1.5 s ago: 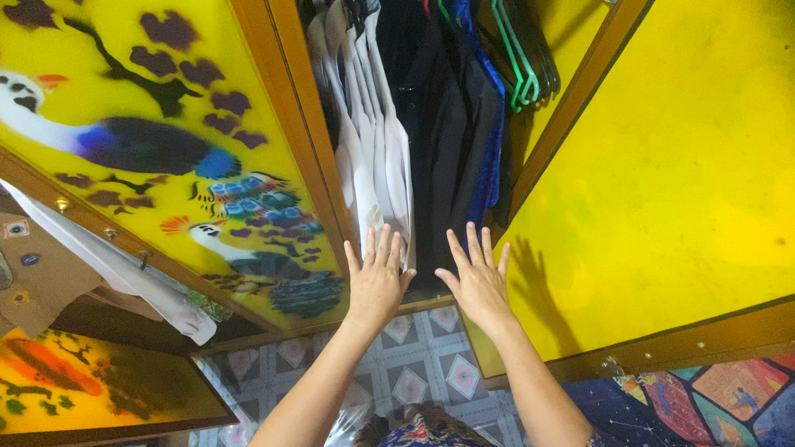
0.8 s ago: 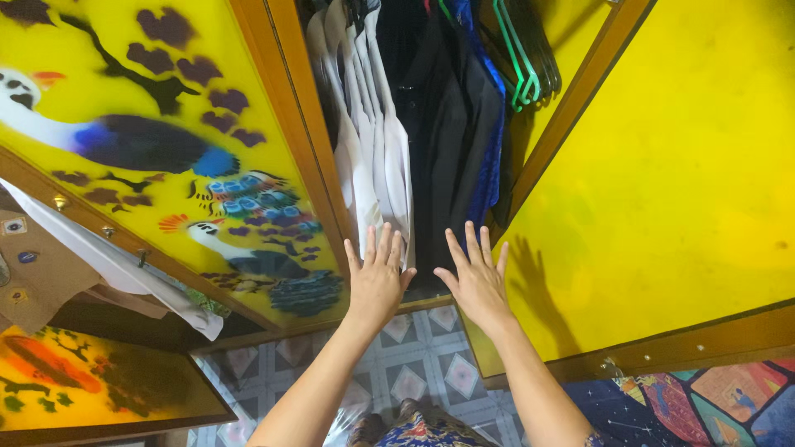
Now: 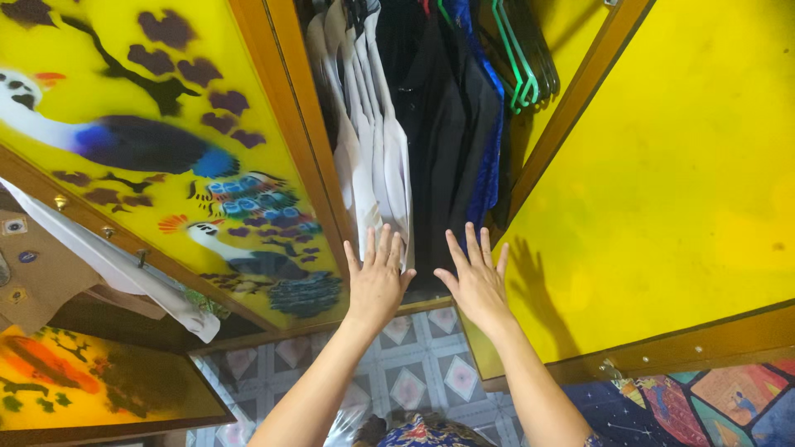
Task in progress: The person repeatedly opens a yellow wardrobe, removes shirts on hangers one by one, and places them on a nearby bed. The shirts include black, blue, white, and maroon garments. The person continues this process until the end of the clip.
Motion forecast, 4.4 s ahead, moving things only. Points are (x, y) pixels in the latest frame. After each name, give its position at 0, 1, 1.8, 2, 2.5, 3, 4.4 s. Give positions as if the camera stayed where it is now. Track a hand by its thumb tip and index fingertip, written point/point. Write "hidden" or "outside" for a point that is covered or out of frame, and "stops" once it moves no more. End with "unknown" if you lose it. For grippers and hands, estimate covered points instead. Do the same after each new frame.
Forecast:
black collared shirt: hidden hidden hidden hidden (476, 141) (476, 141) (491, 180)
left hand: (413, 272)/(396, 234) (408, 270)/(387, 232) (398, 246)/(389, 214) (403, 222)/(402, 193) (409, 172)/(439, 122) (399, 163)/(418, 126) (408, 167)/(418, 129)
right hand: (437, 272)/(450, 232) (434, 269)/(447, 228) (465, 229)/(475, 198) (479, 203)/(493, 171) (451, 210)/(446, 174) (501, 142)/(511, 122) (518, 151)/(520, 147)

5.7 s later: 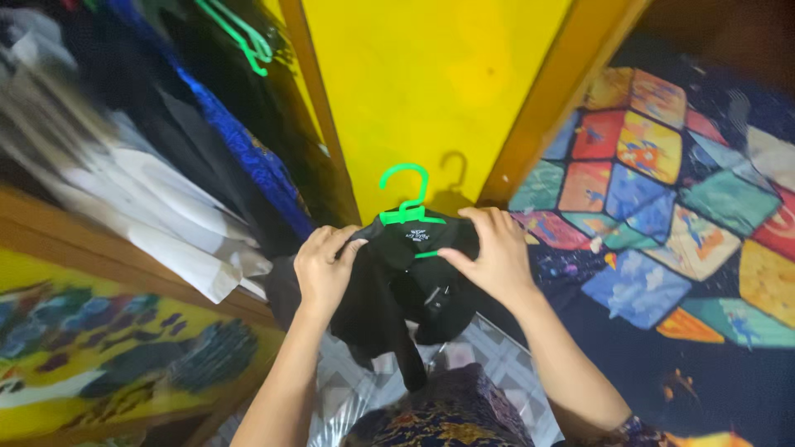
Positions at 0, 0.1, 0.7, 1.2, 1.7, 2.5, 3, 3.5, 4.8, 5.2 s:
black collared shirt: (391, 292) (393, 290) (456, 291) (555, 314) (619, 322) (625, 312) (610, 313) (726, 328) (663, 328) (678, 355)
green plastic hanger: (410, 219) (417, 224) (519, 278) (682, 291) (775, 290) outside outside outside outside outside
left hand: (362, 239)/(352, 228) (368, 245)/(358, 233) (446, 273)/(442, 257) (586, 273)/(586, 256) (643, 262)/(638, 251) (655, 221)/(649, 217) (716, 260)/(721, 258) outside (730, 314)/(744, 296) (652, 303)/(665, 277)
right hand: (446, 252)/(466, 215) (467, 250)/(477, 215) (578, 283)/(569, 272) (670, 310)/(677, 289) (785, 322)/outside outside (778, 387)/outside outside (768, 375)/(789, 367) (726, 332)/(760, 306)

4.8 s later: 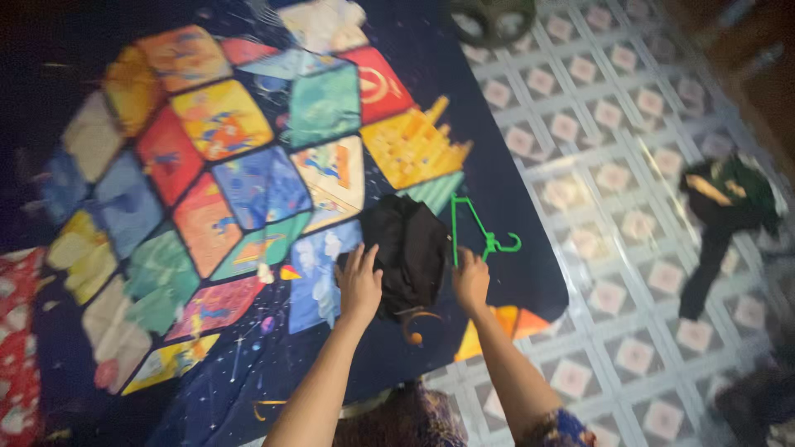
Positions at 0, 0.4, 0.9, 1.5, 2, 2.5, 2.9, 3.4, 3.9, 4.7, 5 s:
black collared shirt: (405, 252) (415, 274) stops
green plastic hanger: (476, 233) (475, 294) stops
left hand: (379, 272)/(374, 247) (282, 392)/(260, 363) outside outside outside outside outside outside outside outside outside
right hand: (455, 269)/(459, 249) (357, 348)/(346, 311) outside outside outside unknown

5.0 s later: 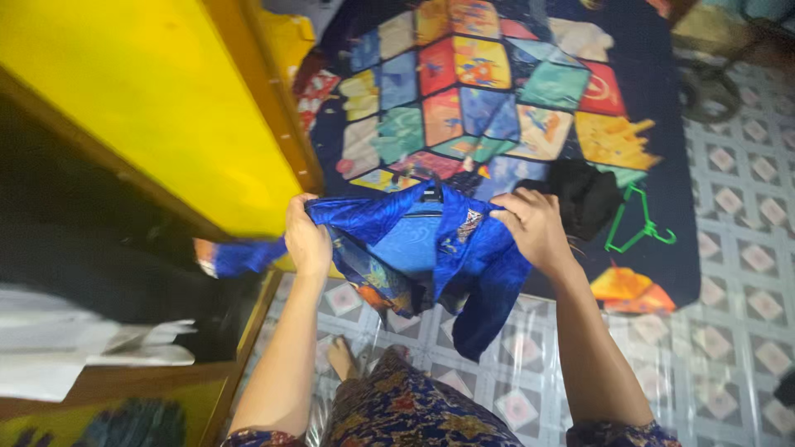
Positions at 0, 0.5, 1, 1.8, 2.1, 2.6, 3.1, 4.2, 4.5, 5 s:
blue patterned shirt: (416, 248) (461, 247) (492, 234) (515, 216) (529, 214) (539, 212) (526, 235) (550, 195) (632, 131) (587, 179)
black plastic hanger: (425, 201) (480, 205) (550, 171) (571, 145) (580, 134) (596, 136) (623, 132) (671, 219) (667, 224) (639, 220)
left hand: (314, 218)/(310, 197) (394, 223)/(405, 202) (461, 158)/(465, 157) (487, 135)/(492, 148) (500, 129)/(505, 140) (524, 135)/(528, 147) (522, 208)/(507, 195) (557, 139)/(570, 141) (626, 81)/(641, 80) (560, 199)/(552, 184)
right hand: (494, 216)/(495, 207) (574, 221)/(573, 209) (604, 218)/(603, 207) (625, 194)/(625, 189) (635, 171)/(633, 168) (607, 158)/(623, 147) (615, 163)/(614, 171) (663, 224)/(658, 233) (660, 234)/(659, 237) (636, 230)/(631, 241)

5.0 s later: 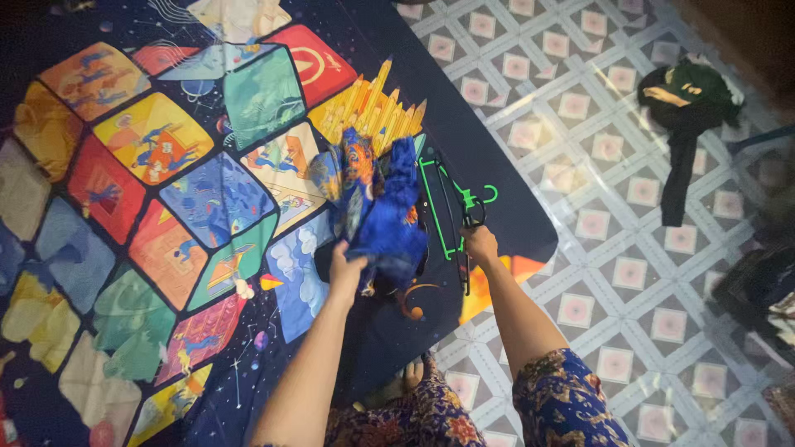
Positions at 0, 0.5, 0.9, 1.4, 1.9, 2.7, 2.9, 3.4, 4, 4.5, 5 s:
blue patterned shirt: (378, 211) (369, 215) (392, 247) stops
black plastic hanger: (457, 217) (445, 223) (473, 261) stops
left hand: (365, 261)/(347, 243) (365, 271)/(361, 257) (325, 323)/(309, 289) outside outside outside outside unknown
right hand: (460, 228)/(465, 240) (464, 228)/(475, 210) (404, 279)/(407, 247) outside/(287, 427) outside outside unknown

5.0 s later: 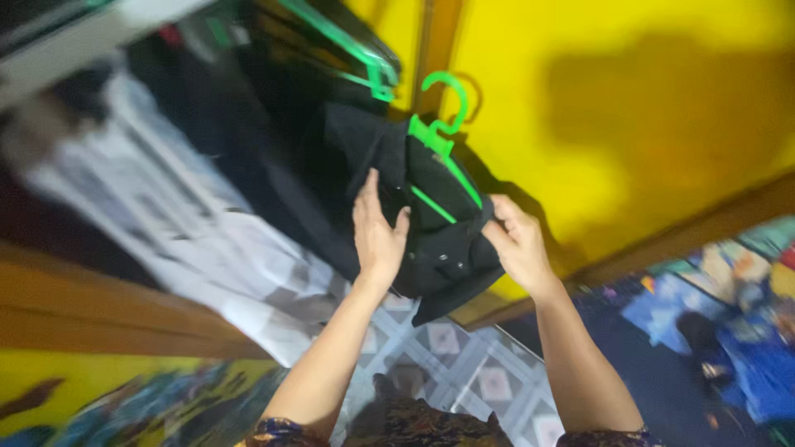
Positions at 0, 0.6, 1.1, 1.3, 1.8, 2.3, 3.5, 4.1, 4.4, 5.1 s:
black buttoned shirt: (420, 217) (524, 288) (619, 345) (646, 347) (689, 352) (718, 331) (720, 332) outside (764, 311) (763, 303)
green plastic hanger: (437, 155) (574, 266) (716, 323) (750, 308) (776, 288) outside outside (764, 177) (780, 201) outside
left hand: (406, 212)/(370, 171) (465, 245)/(472, 214) (570, 291)/(574, 282) (623, 299)/(628, 271) (681, 239)/(686, 254) (727, 226)/(719, 244) (765, 253)/(776, 265) (693, 209)/(696, 219) (701, 217)/(702, 234) (753, 277)/(741, 277)
right hand: (485, 223)/(480, 204) (682, 319)/(674, 298) outside outside outside outside (764, 327)/(784, 305) outside outside outside

